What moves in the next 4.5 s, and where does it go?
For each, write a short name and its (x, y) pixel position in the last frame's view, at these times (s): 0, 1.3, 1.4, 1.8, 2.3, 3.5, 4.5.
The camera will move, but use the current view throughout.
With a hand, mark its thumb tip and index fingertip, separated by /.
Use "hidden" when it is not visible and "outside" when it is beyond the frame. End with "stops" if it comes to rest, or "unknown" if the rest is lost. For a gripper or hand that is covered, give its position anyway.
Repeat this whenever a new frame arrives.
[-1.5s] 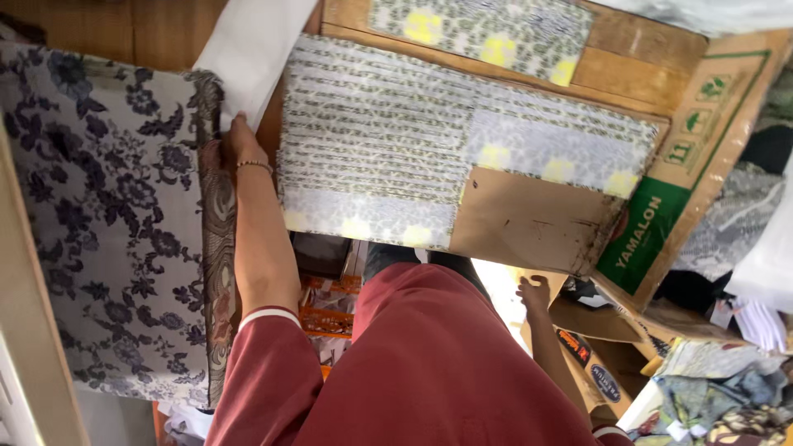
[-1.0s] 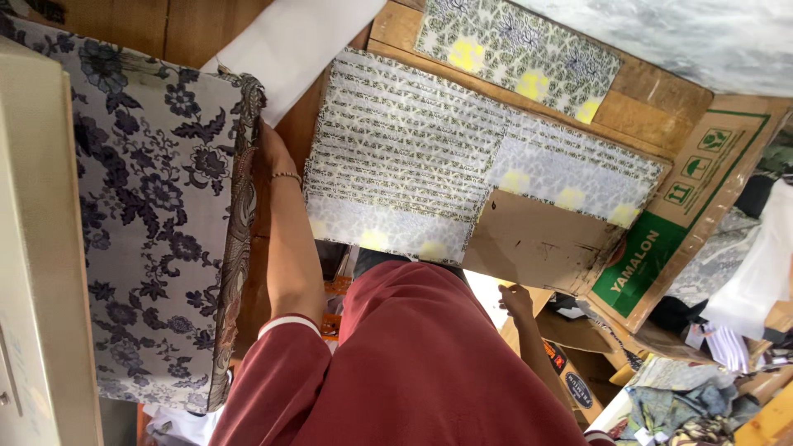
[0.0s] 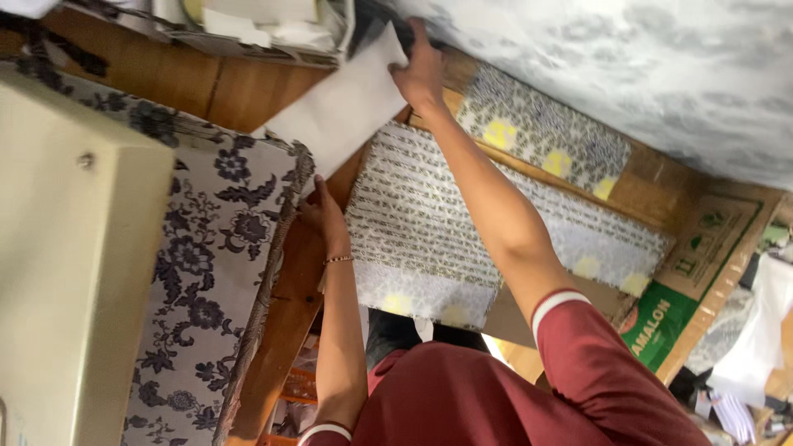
stack of white interfacing strips: (335, 114) (361, 169) (365, 168) (355, 172) stops
patterned fabric piece with yellow flowers: (545, 134) (545, 134) (545, 134) (545, 134) (542, 146) (618, 164) (592, 285)
left hand: (316, 171)/(310, 186) (426, 181)/(402, 157) (441, 177)/(419, 150) (448, 195)/(424, 171) (490, 186)/(468, 165) (650, 163)/(633, 162) (546, 260)/(537, 261)
right hand: (388, 64)/(407, 22) (460, 200)/(473, 172) (484, 186)/(500, 161) (502, 138)/(512, 117) (500, 129)/(501, 126) (602, 181)/(608, 177) (635, 300)/(646, 289)

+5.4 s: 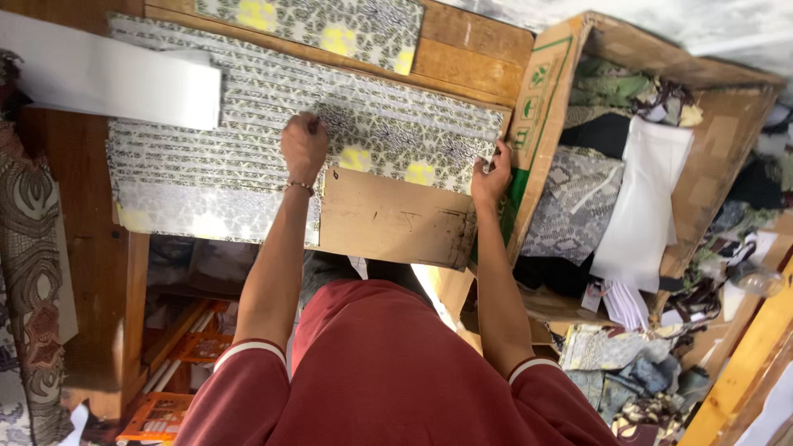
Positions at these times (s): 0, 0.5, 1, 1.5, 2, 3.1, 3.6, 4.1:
patterned fabric piece with yellow flowers: (403, 149) (381, 150) (374, 157) stops
white interfacing strip: hidden hidden (69, 100) (71, 96) (85, 110) (392, 149) stops
left hand: (322, 126)/(317, 124) (292, 124)/(283, 124) (132, 123)/(137, 142) (111, 127)/(128, 136) (105, 140)/(116, 138) (307, 135)/(307, 112) (312, 133)/(311, 120) (311, 130)/(311, 125)
right hand: (477, 160)/(495, 143) (468, 160)/(489, 138) (352, 130)/(363, 102) (229, 119)/(223, 92) (150, 139)/(164, 137) (467, 165)/(474, 176) stops

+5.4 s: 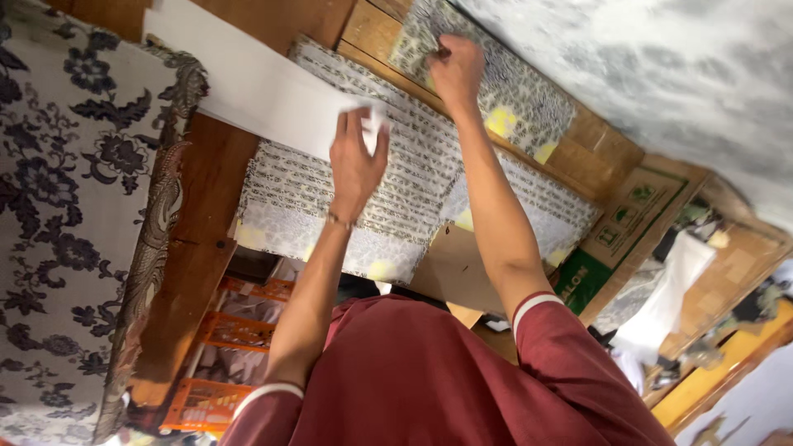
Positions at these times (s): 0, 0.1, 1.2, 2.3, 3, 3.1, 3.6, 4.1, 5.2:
patterned fabric piece with yellow flowers: (489, 84) (489, 83) (473, 245) (492, 208) (485, 231) stops
white interfacing strip: hidden hidden hidden hidden hidden hidden (231, 133) (227, 138) (520, 243)
left hand: (387, 120)/(370, 107) (401, 99)/(381, 86) (558, 281)/(538, 275) (455, 199)/(447, 200) (293, 156)/(280, 172) (288, 156)/(269, 167) (295, 157)/(265, 156) (287, 145)/(280, 147) (454, 215)/(451, 198)
right hand: (431, 53)/(440, 56) (436, 53)/(443, 54) (549, 292)/(547, 272) (550, 230)/(562, 225) (361, 157)/(368, 137) (324, 143)/(333, 122) (320, 132)/(333, 133) (323, 126)/(312, 119) (542, 235)/(548, 231)

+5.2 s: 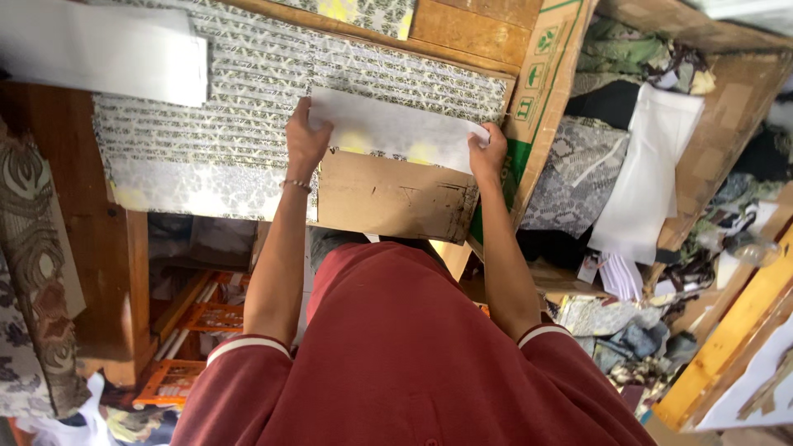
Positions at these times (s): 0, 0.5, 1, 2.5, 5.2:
white interfacing strip: (396, 128) (393, 121) (330, 117) (330, 117) hidden
patterned fabric piece with yellow flowers: (341, 10) (341, 10) (341, 10) (302, 2) (416, 160)
left hand: (328, 120)/(314, 99) (318, 121)/(307, 102) (306, 123)/(285, 105) outside unknown
right hand: (472, 132)/(480, 126) (479, 132)/(494, 112) (418, 91)/(423, 54) outside (488, 163)/(498, 158)

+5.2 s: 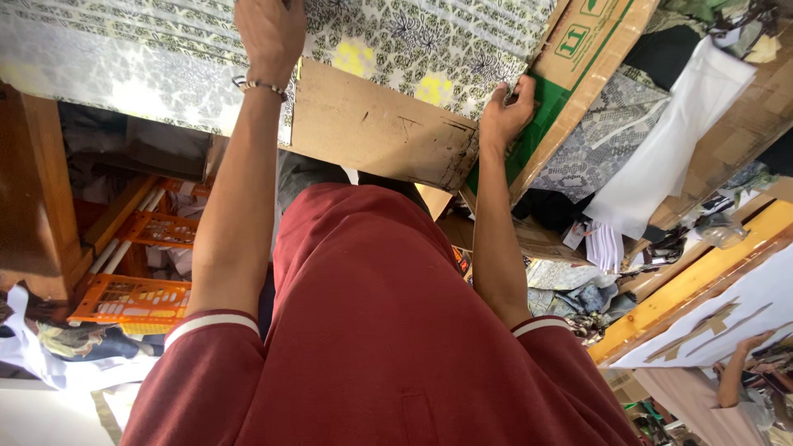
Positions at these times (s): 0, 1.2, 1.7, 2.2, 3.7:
white interfacing strip: hidden outside outside (380, 52) (448, 58)
right hand: (502, 84)/(517, 79) outside outside (443, 100)/(444, 92) (518, 77)/(558, 54)

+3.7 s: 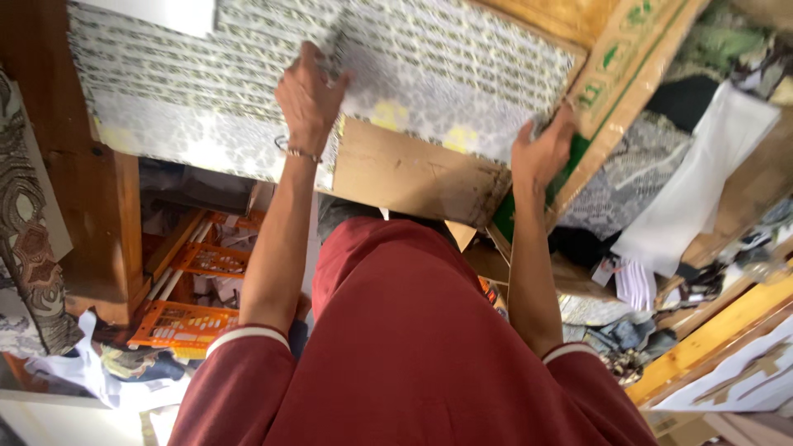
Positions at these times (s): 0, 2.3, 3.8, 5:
patterned fabric piece with yellow flowers: hidden (514, 58) (449, 136) (392, 124)
left hand: (348, 71)/(320, 59) (468, 77)/(484, 64) (364, 100)/(355, 107) (201, 37)/(159, 20)
right hand: (532, 121)/(569, 99) (481, 71)/(493, 54) (533, 147)/(547, 135) outside

